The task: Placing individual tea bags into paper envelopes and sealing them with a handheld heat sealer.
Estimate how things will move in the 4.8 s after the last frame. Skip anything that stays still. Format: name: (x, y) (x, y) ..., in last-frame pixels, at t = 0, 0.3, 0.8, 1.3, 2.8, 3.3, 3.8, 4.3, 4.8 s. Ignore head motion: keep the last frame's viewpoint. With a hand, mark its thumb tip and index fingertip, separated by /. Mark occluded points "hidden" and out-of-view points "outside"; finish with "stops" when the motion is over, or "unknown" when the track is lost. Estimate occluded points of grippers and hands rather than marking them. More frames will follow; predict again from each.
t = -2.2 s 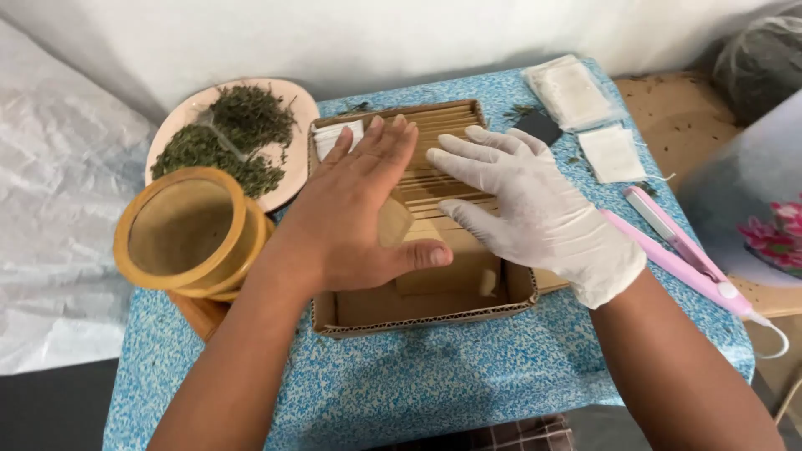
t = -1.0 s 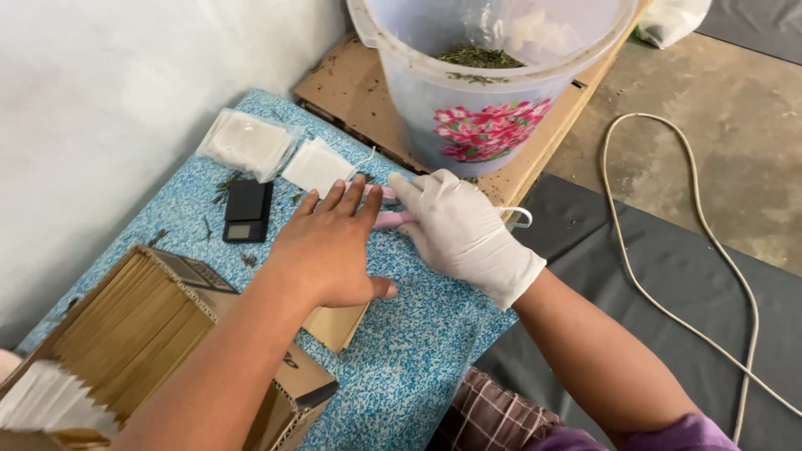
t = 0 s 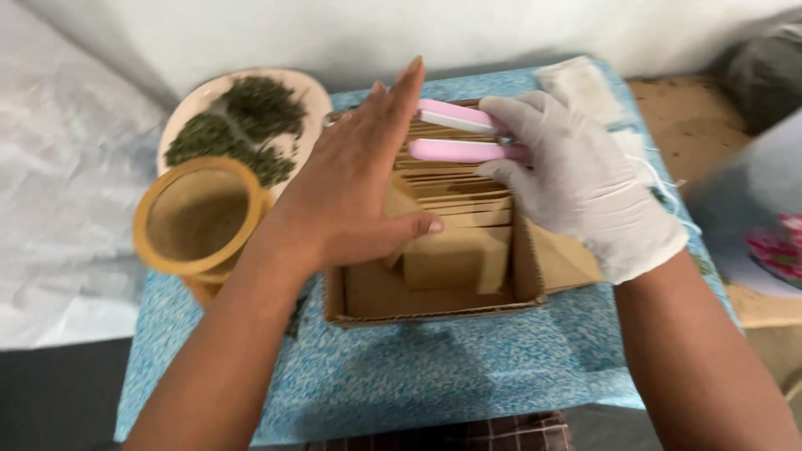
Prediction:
pink handheld heat sealer: (491, 140) (448, 131) (422, 133) (433, 135) (425, 151) (428, 148) (434, 129) (429, 153) (420, 146)
brown paper envelope: (401, 207) (401, 207) (378, 200) (395, 174) (385, 169) (393, 171) (398, 144) (390, 167) (376, 153)
left hand: (445, 221)/(420, 72) (383, 225)/(372, 156) (366, 173)/(368, 165) (376, 137)/(360, 124) (409, 190)/(381, 134) (415, 240)/(363, 105) (436, 229)/(356, 120) (402, 173)/(389, 178) (380, 155)/(384, 136)
right hand: (492, 163)/(484, 115) (467, 162)/(441, 116) (439, 159)/(409, 127) (448, 151)/(423, 118) (448, 162)/(441, 131) (453, 161)/(444, 129) (465, 134)/(448, 101) (450, 165)/(441, 127) (440, 164)/(436, 112)

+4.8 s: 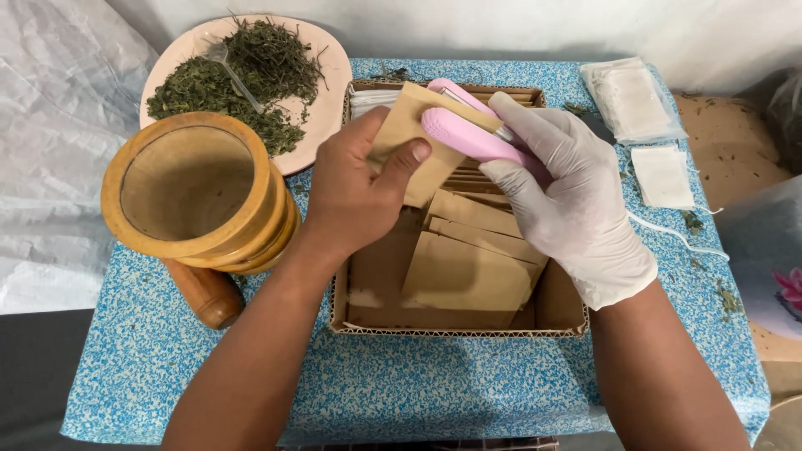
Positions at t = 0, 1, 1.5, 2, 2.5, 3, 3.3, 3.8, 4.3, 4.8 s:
pink handheld heat sealer: (504, 143) (514, 158) (508, 156) (499, 168) (509, 183) (507, 168) (503, 170) (498, 168) (507, 169) (498, 167)
brown paper envelope: (424, 140) (443, 188) (441, 195) (450, 205) (450, 209) (460, 209) (458, 215) (452, 221) stops
left hand: (424, 142)/(428, 119) (448, 173)/(399, 186) (443, 179)/(438, 177) (457, 196)/(459, 184) (460, 192)/(463, 179) (463, 192)/(393, 197) (462, 187)/(402, 204) (460, 184)/(412, 205) (460, 183)/(396, 198) (462, 182)/(403, 203)
right hand: (490, 161)/(499, 100) (512, 169)/(508, 132) (506, 165)/(495, 138) (496, 180)/(494, 142) (490, 203)/(493, 134) (502, 176)/(494, 147) (496, 177)/(495, 171) (490, 177)/(493, 173) (495, 177)/(500, 184) (489, 173)/(505, 197)

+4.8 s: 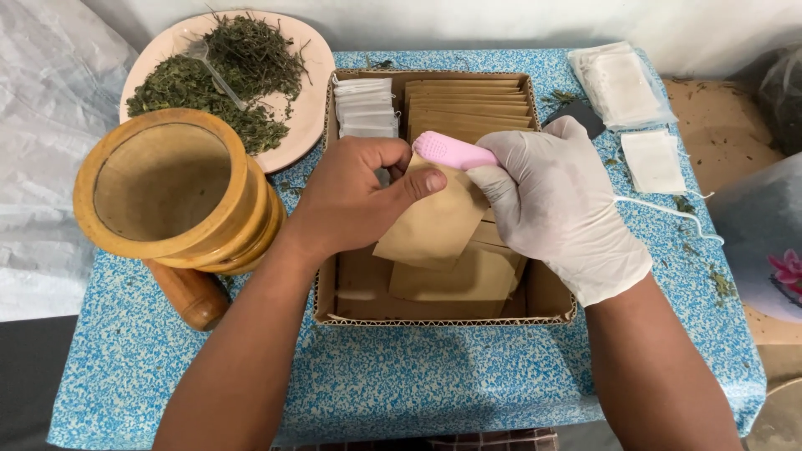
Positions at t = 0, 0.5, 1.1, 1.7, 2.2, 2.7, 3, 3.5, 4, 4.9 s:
left hand: (445, 173)/(386, 196) (432, 149)/(377, 189) (434, 158)/(403, 193) (438, 151)/(385, 191) (437, 157)/(425, 183) (436, 155)/(421, 181) (432, 149)/(416, 177) (426, 148)/(409, 179) (427, 148)/(414, 172) (425, 153)/(415, 167)
right hand: (473, 163)/(490, 188) (467, 175)/(470, 119) (490, 146)/(508, 187) (482, 142)/(507, 181) (477, 146)/(502, 184) (479, 144)/(504, 185) (467, 160)/(477, 129) (478, 156)/(475, 139) (477, 159)/(473, 133) (469, 168)/(477, 137)

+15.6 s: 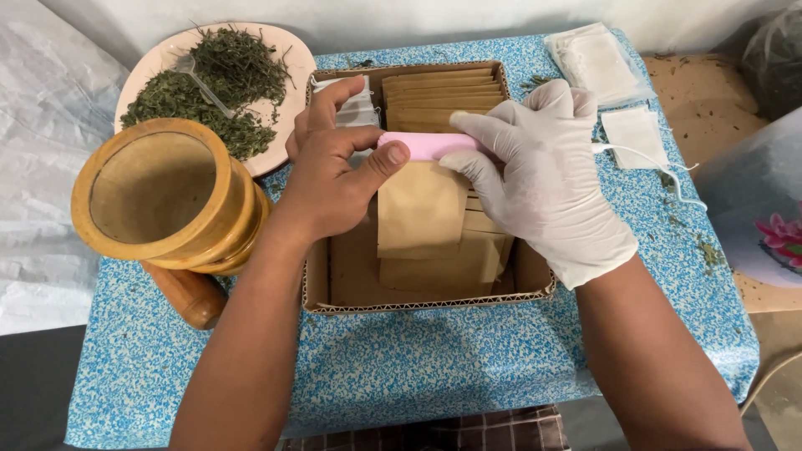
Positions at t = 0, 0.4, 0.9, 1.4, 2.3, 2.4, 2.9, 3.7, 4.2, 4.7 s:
pink handheld heat sealer: (464, 145) (473, 148) (513, 137) (674, 191) (673, 222) (681, 220) (691, 243) stops
brown paper envelope: (422, 202) (432, 214) (425, 255) (425, 255) (425, 255) (425, 255) (425, 255) (425, 255) (462, 248) (454, 251)
left hand: (404, 149)/(401, 162) (403, 153)/(409, 142) (438, 133)/(438, 83) (616, 170)/(646, 137) (624, 204)/(628, 189) (618, 202)/(628, 181) (540, 159)/(537, 116) (397, 227)/(379, 167) (418, 263)/(416, 216) (393, 258)/(407, 210)
right hand: (441, 155)/(452, 118) (448, 165)/(459, 126) (487, 176)/(503, 107) (626, 208)/(681, 169) (629, 229)/(686, 205) (635, 223)/(690, 204) (574, 185)/(604, 142) (423, 220)/(424, 169) (494, 229)/(463, 195) (473, 234)/(482, 226)

